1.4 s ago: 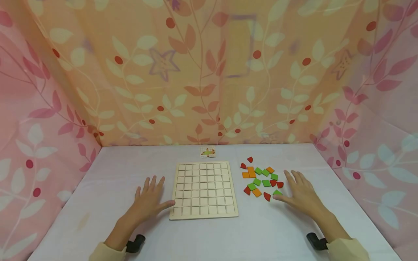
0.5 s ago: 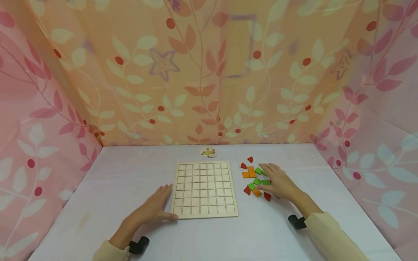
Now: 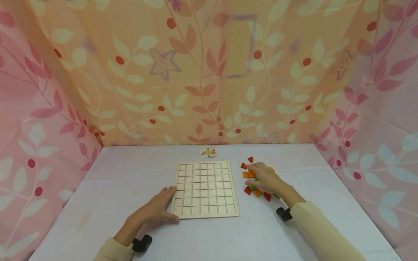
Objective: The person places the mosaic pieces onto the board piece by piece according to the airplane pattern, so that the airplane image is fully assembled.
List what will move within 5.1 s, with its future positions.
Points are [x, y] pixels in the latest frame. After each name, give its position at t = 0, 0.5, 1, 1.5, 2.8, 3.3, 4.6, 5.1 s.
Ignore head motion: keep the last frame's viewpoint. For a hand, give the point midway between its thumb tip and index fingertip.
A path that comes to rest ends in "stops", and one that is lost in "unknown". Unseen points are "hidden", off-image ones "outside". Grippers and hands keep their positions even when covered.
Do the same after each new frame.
orange square mosaic tile: [246, 175] [246, 175] [246, 175] [242, 175] [232, 180] [227, 183] stops
right hand: [245, 176] [243, 177] [244, 177] [242, 177] [230, 180] [225, 185] [224, 187] [227, 182]

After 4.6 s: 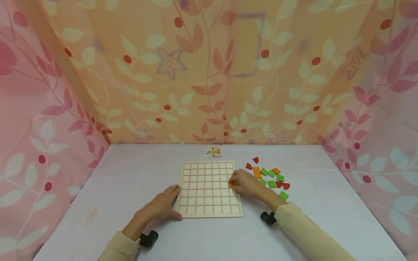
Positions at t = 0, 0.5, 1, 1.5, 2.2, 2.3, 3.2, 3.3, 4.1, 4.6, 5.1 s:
right hand: [229, 187] [232, 183] [240, 171] [245, 166] [246, 167] [247, 168] [247, 166] [247, 165] [246, 164] [243, 165] [238, 168]

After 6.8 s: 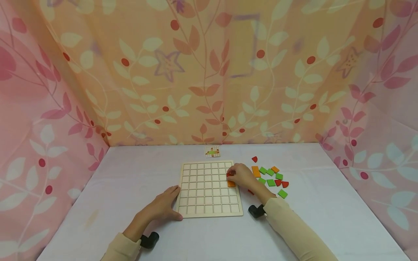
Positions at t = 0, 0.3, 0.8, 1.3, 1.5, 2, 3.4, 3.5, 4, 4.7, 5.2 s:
right hand: [226, 178] [226, 178] [226, 178] [230, 174] [234, 171] [242, 163] [254, 161] [253, 161] [253, 162] [253, 162] [251, 159]

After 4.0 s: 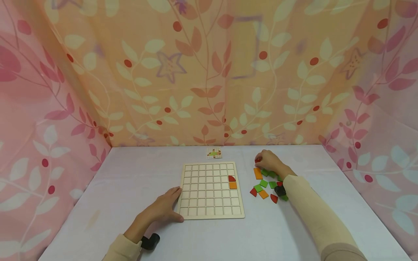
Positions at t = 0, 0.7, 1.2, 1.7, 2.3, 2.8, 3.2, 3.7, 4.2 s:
red quarter-circle mosaic tile: [258, 159] [259, 158] [256, 158] [254, 158] [253, 162] [250, 168] [243, 174] [237, 180] [235, 186]
right hand: [255, 164] [255, 163] [253, 161] [252, 160] [251, 164] [248, 169] [241, 176] [236, 182] [232, 190]

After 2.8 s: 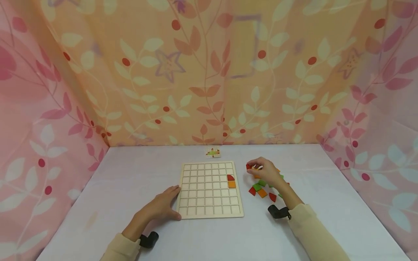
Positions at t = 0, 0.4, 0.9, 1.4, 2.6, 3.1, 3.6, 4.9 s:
red quarter-circle mosaic tile: [249, 167] [242, 173] [236, 179] [234, 185] [232, 191] stops
right hand: [247, 169] [240, 175] [235, 182] [231, 190] [231, 194] [238, 182] [248, 172] [253, 170]

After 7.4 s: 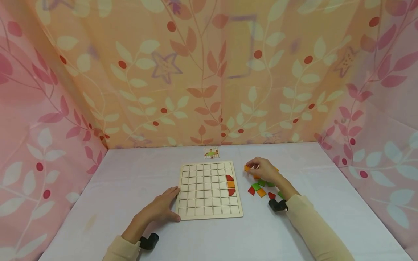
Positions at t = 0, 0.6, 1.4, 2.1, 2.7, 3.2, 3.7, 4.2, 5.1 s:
orange square mosaic tile: [248, 169] [243, 171] [236, 175] [230, 178] [225, 181] [223, 184] stops
right hand: [247, 170] [242, 173] [235, 176] [228, 179] [224, 183] [221, 186] [221, 188] [221, 188] [227, 181]

